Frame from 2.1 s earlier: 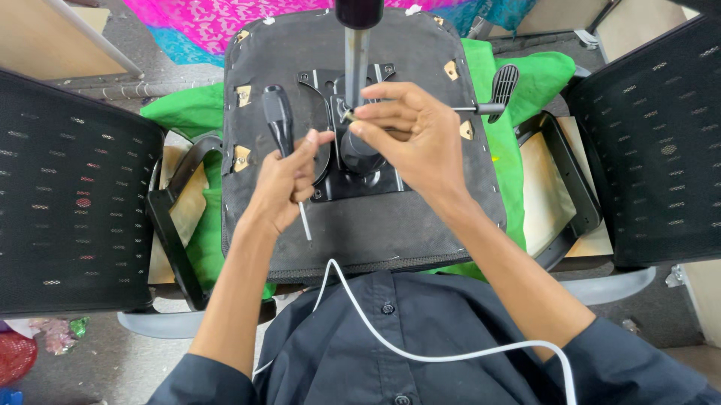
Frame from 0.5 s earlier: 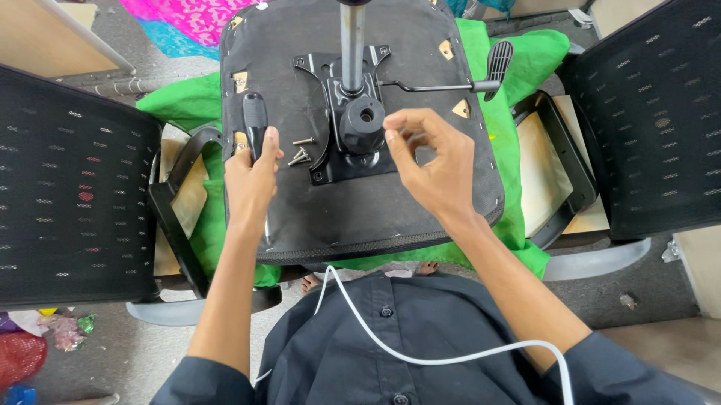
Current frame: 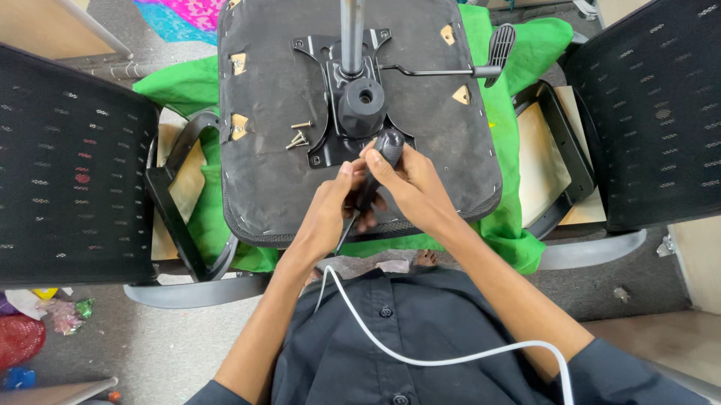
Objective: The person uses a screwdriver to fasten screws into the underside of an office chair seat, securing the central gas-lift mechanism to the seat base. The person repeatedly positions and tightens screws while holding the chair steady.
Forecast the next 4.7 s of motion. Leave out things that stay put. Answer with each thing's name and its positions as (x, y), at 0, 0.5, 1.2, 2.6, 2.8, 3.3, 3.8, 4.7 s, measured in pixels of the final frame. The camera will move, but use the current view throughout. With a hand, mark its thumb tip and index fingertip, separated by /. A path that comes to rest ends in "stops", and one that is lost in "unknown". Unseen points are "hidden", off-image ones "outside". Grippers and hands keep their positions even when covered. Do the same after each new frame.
black-handled screwdriver: (367, 189) (379, 127) (253, 63) (236, 65) (236, 65) (213, 72) (212, 65) (194, 72)
left hand: (342, 164)/(378, 168) (279, 167)/(239, 135) (272, 173)/(229, 142) (271, 173)/(228, 142) (270, 173)/(227, 142) (252, 146)/(225, 120) (255, 138)/(233, 119) (219, 106)/(222, 103)
right hand: (372, 155)/(369, 159) (392, 100)/(387, 94) (231, 45)/(251, 22) (212, 49)/(225, 24) (211, 51)/(223, 24) (187, 55)/(177, 23) outside/(184, 30) (132, 32)/(165, 57)

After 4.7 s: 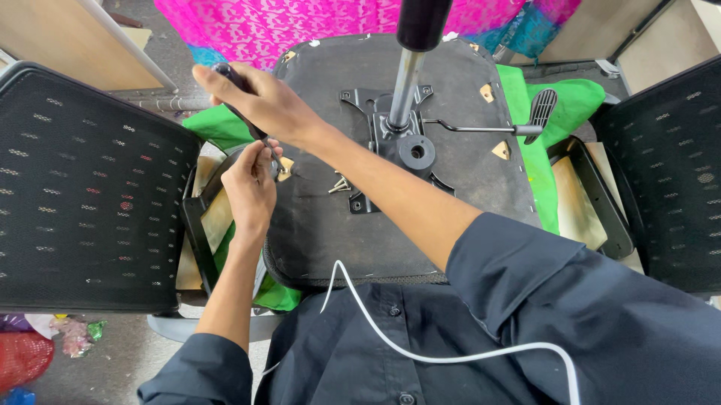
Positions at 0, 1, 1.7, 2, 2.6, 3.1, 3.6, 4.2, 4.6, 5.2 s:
left hand: (267, 147)/(269, 145) (260, 136)/(254, 118) (262, 137)/(251, 115) (267, 137)/(252, 131) (263, 137)/(252, 131) (264, 137)/(257, 129) stops
right hand: (207, 85)/(227, 105) (245, 133)/(239, 100) (248, 129)/(234, 91) (243, 137)/(237, 98) (241, 136)/(232, 96) (240, 132)/(239, 97) (244, 124)/(236, 84) (244, 124)/(230, 83) (242, 127)/(234, 88) (241, 127)/(233, 90)

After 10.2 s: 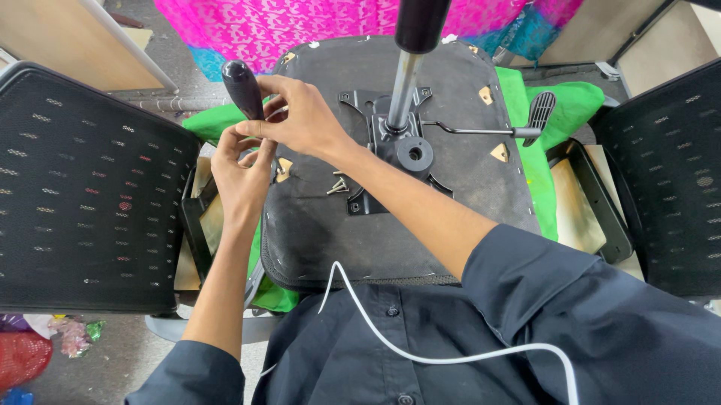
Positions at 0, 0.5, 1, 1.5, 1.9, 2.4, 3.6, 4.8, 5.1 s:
right hand: (245, 130)/(247, 99) (243, 128)/(244, 95) (243, 123)/(244, 83) (243, 122)/(243, 82) (246, 117)/(240, 72) (248, 117)/(241, 77) (239, 125)/(239, 87) (243, 123)/(247, 91) (242, 120)/(243, 81)

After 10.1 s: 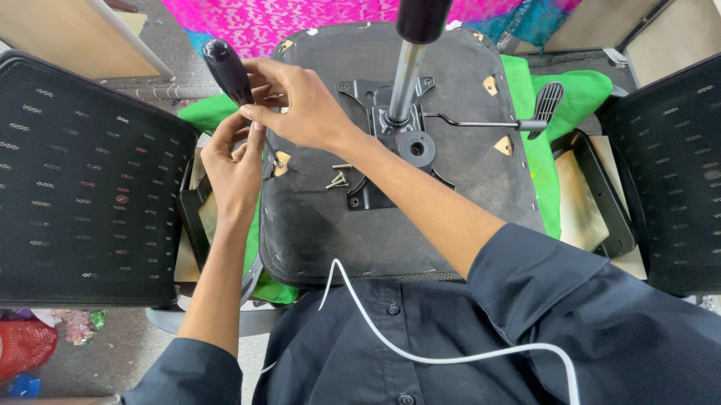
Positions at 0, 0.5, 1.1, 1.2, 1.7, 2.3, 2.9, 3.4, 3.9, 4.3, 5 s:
black-handled screwdriver: (243, 100) (249, 98) (252, 98) (255, 101) (250, 102) (245, 101) (249, 105) (266, 99) (301, 81) (332, 77) (329, 66)
silver screw: (278, 164) (278, 164) (278, 164) (278, 164) (278, 164) (278, 164) (278, 164) (278, 164) (280, 151) (300, 154) (321, 174)
left hand: (260, 124)/(255, 113) (263, 126)/(256, 111) (262, 125)/(258, 111) (265, 126)/(259, 113) (263, 126)/(260, 114) (266, 127)/(258, 115) (269, 129)/(263, 117) (285, 159)/(267, 127) (287, 164)/(278, 141) (308, 156)/(301, 146) (320, 155)/(311, 148)
right hand: (246, 111)/(235, 67) (249, 111)/(240, 61) (242, 110)/(238, 54) (239, 116)/(240, 62) (238, 112)/(237, 59) (240, 115)/(232, 65) (240, 118)/(235, 61) (264, 111)/(252, 65) (297, 80)/(301, 19) (326, 73)/(339, 24) (318, 68)/(334, 28)

